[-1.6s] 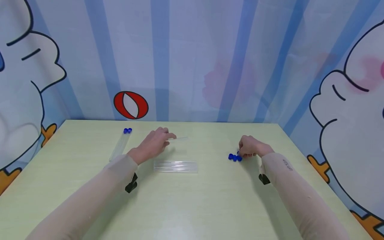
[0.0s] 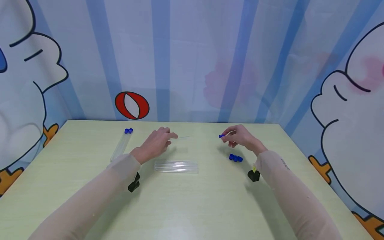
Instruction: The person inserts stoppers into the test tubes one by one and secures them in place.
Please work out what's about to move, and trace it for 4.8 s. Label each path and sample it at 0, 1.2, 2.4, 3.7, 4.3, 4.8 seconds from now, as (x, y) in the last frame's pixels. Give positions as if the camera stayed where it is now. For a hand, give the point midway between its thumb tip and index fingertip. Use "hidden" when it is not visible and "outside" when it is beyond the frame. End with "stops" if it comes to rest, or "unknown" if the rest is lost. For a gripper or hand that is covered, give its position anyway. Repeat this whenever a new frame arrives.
blue stopper: (221, 136) (209, 136) (200, 136) (195, 138) stops
left hand: (175, 140) (177, 139) (178, 139) (180, 140) (181, 138) (184, 137)
right hand: (219, 137) (209, 136) (199, 137) (195, 137) (195, 135) (197, 134)

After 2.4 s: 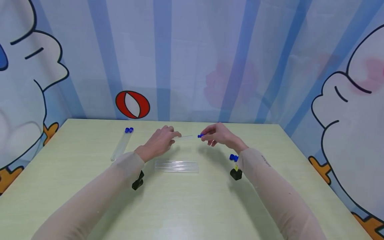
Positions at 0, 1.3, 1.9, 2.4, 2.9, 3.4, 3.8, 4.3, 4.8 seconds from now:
clear test tube: (174, 138) (174, 139) (175, 138) (175, 137) (175, 137) (175, 137) (176, 138) (174, 138) (159, 136)
blue stopper: (200, 136) (196, 137) (196, 135) (196, 135) (197, 134) (197, 134) (197, 133) (192, 130) (175, 125)
left hand: (179, 139) (181, 139) (181, 138) (184, 137) (185, 137) (185, 136) (185, 137) (182, 136) (167, 133)

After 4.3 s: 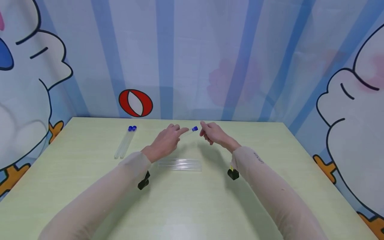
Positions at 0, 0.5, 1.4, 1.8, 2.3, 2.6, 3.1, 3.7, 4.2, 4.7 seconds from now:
clear test tube: (176, 136) (161, 135) (139, 135) (134, 137) (133, 140) (133, 142) stops
blue stopper: (195, 129) (177, 124) (149, 123) (143, 124) (140, 127) stops
left hand: (184, 134) (170, 131) (147, 130) (143, 133) (142, 131) (142, 133) (142, 133) (153, 134) (167, 138) (181, 155)
right hand: (200, 129) (208, 132) (219, 135) (222, 136) (225, 137) (227, 138) (229, 150) stops

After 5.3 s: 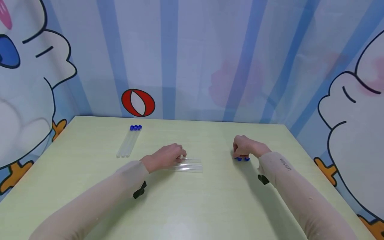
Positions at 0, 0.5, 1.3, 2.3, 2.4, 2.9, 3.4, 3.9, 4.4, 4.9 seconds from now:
clear test tube: (181, 160) (178, 152) (174, 139) (176, 139) stops
blue stopper: (236, 158) (228, 150) (214, 137) (202, 137) (201, 137) (200, 137) stops
left hand: (184, 156) (183, 149) (178, 139) (181, 139) (181, 139) (183, 139) (184, 139) stops
right hand: (230, 154) (229, 152) (213, 137) (202, 137) (201, 137) (199, 137) stops

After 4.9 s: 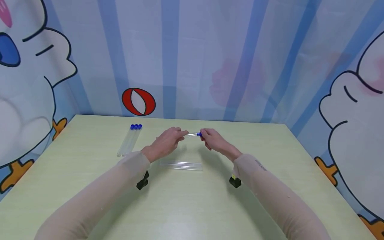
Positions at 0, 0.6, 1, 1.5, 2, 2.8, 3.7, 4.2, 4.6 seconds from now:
clear test tube: (178, 137) (178, 135) (179, 136) (179, 138) (168, 135) (150, 132) (140, 137) (139, 140) (139, 141)
blue stopper: (199, 134) (199, 133) (200, 133) (198, 130) (184, 125) (163, 121) (149, 124) (146, 125) (145, 126)
left hand: (187, 136) (185, 135) (187, 136) (189, 136) (178, 132) (161, 128) (149, 130) (148, 132) (148, 133)
right hand: (200, 134) (199, 133) (200, 133) (200, 130) (208, 131) (220, 134) (226, 136) (229, 138) (234, 149)

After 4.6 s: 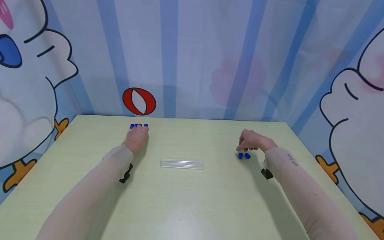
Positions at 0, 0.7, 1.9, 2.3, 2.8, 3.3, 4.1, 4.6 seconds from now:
clear test tube: (182, 162) (182, 162) (182, 162) (182, 163) (182, 163) (182, 163) (181, 155) (176, 144)
left hand: (149, 133) (155, 132) (182, 149) (185, 157) (185, 157) (186, 157) (187, 151) (183, 142)

